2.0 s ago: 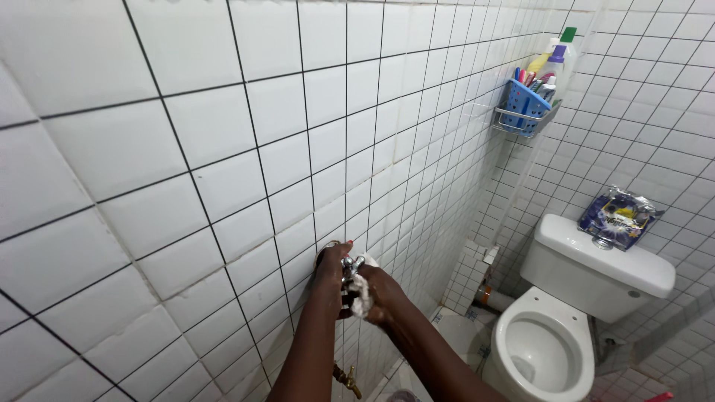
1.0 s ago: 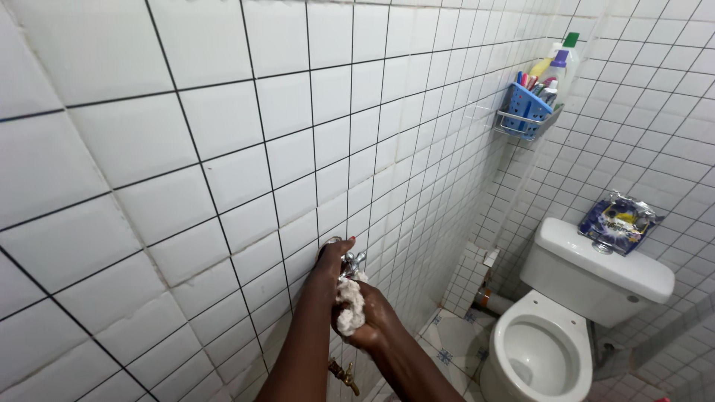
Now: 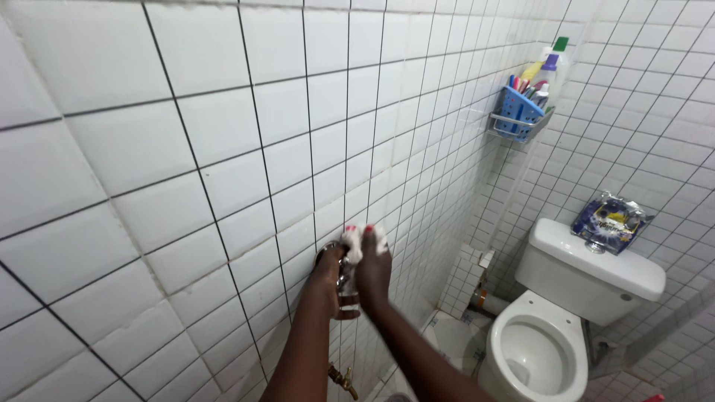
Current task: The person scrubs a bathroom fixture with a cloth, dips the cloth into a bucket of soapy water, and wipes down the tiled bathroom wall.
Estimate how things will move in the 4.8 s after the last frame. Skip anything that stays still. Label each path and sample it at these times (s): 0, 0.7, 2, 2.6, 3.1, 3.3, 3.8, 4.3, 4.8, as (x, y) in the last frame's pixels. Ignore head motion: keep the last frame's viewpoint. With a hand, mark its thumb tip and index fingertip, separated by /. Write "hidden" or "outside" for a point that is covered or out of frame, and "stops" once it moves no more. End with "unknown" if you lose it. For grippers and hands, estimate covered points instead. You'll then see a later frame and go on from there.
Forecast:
white cleaning cloth: (362, 240) (357, 242) (357, 242) (359, 238) (374, 256) (363, 244) (372, 248) (376, 243) (384, 273)
right hand: (368, 234)/(357, 242) (375, 225)/(357, 238) (371, 224)/(355, 235) (379, 224)/(365, 232) (375, 251)/(373, 248) (355, 238)/(352, 244) (368, 243)/(368, 250) (370, 242)/(375, 249) (397, 267)/(387, 257)

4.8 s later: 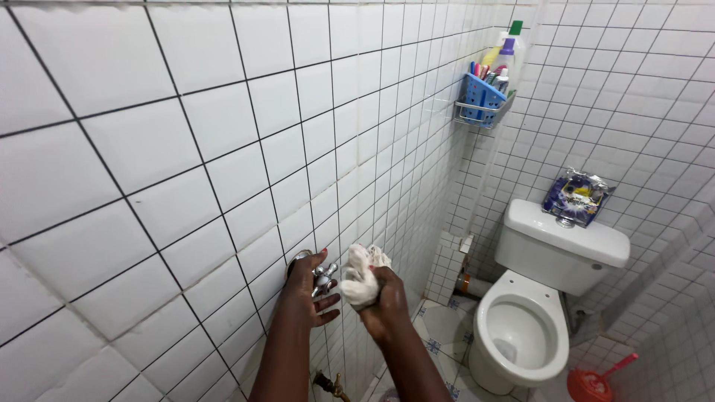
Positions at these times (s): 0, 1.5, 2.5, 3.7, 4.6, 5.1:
white cleaning cloth: (362, 275) (335, 252) (348, 259) (361, 247) (328, 236) (327, 239)
left hand: (324, 251)/(328, 270) (321, 252)/(328, 272) (323, 248)/(329, 272) (330, 247)/(334, 264) (305, 258)/(324, 259) (299, 252)/(315, 261)
right hand: (374, 267)/(364, 257) (331, 256)/(336, 251) (339, 263)/(347, 258) (353, 247)/(357, 247) (330, 242)/(335, 235) (329, 252)/(332, 249)

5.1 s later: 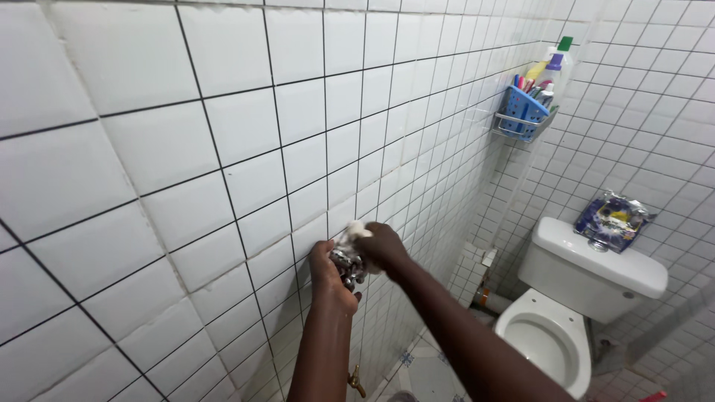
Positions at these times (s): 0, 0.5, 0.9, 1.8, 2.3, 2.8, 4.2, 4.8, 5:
white cleaning cloth: (355, 233) (360, 243) (337, 272) (371, 249) (363, 248) (356, 272) (398, 272) (360, 253) (376, 234)
left hand: (329, 242)/(342, 253) (332, 249)/(341, 254) (327, 248)/(337, 251) (331, 237)/(336, 252) (339, 244)/(349, 254) (353, 242)/(356, 261) (360, 237)/(347, 248) (348, 243)/(357, 257) (353, 236)/(355, 258)
right hand: (356, 245)/(358, 243) (357, 242)/(351, 250) (334, 283)/(332, 261) (374, 236)/(370, 238) (349, 248)/(357, 236) (348, 272)/(359, 252) (417, 258)/(402, 247) (350, 249)/(359, 245) (373, 234)/(370, 226)

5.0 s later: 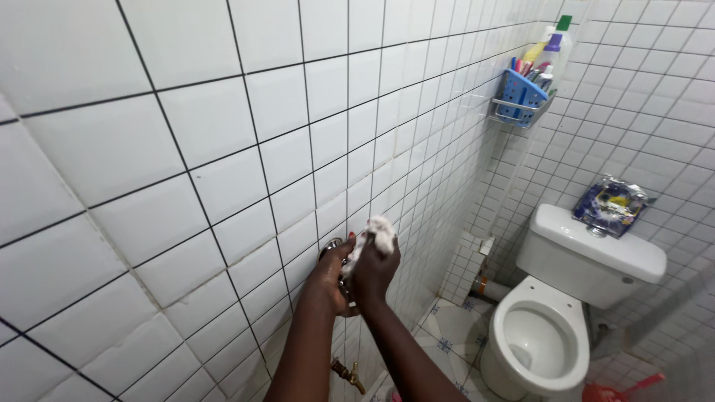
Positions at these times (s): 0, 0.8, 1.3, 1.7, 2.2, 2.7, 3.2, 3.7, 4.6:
white cleaning cloth: (377, 237) (375, 236) (400, 348) outside outside outside outside outside (358, 165)
left hand: (352, 239)/(355, 260) (343, 238)/(347, 259) (332, 301)/(363, 297) (378, 401)/outside outside outside outside outside (359, 177)/(342, 173)
right hand: (374, 236)/(370, 228) (372, 238)/(368, 231) (410, 340)/(402, 334) outside/(417, 396) outside outside outside outside (341, 175)/(367, 154)

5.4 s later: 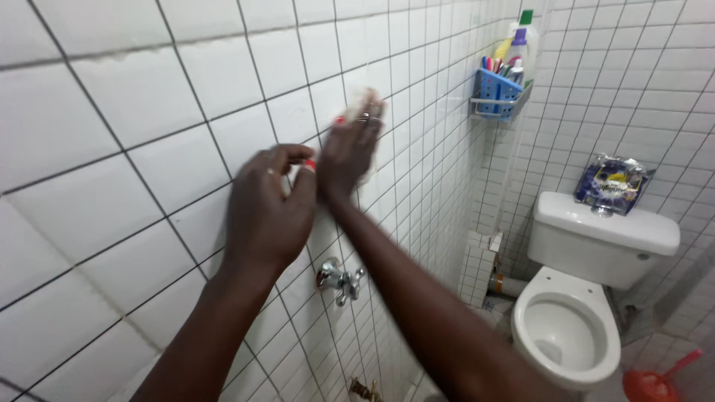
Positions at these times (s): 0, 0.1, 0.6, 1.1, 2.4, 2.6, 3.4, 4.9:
white cleaning cloth: (360, 117) (382, 168) (329, 289) (355, 133) (311, 280) (322, 272) (362, 248) (324, 286)
left hand: (305, 172)/(306, 160) (324, 198)/(328, 185) (330, 223)/(330, 207) (305, 189)/(303, 174) (300, 276)/(330, 292) (307, 272)/(336, 291) (314, 265)/(326, 280) (330, 259)/(336, 263)
right hand: (342, 130)/(369, 106) (376, 160)/(394, 151) (321, 293)/(347, 295) (323, 147)/(345, 133) (315, 261)/(349, 232) (331, 260)/(343, 246) (362, 234)/(364, 238) (324, 298)/(335, 286)

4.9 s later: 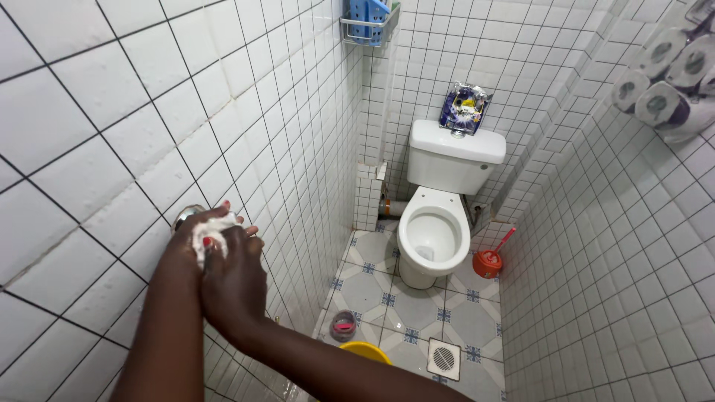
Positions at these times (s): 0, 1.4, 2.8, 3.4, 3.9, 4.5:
white cleaning cloth: (212, 233) (234, 186) (273, 202) (249, 203) (266, 227) (255, 189)
left hand: (221, 208)/(229, 211) (224, 209)/(236, 218) (235, 192)/(246, 208) stops
right hand: (213, 244)/(226, 232) (240, 177)/(256, 180) (270, 187)/(263, 190) (240, 206)/(248, 194) (255, 231)/(263, 223) (246, 194)/(256, 193)

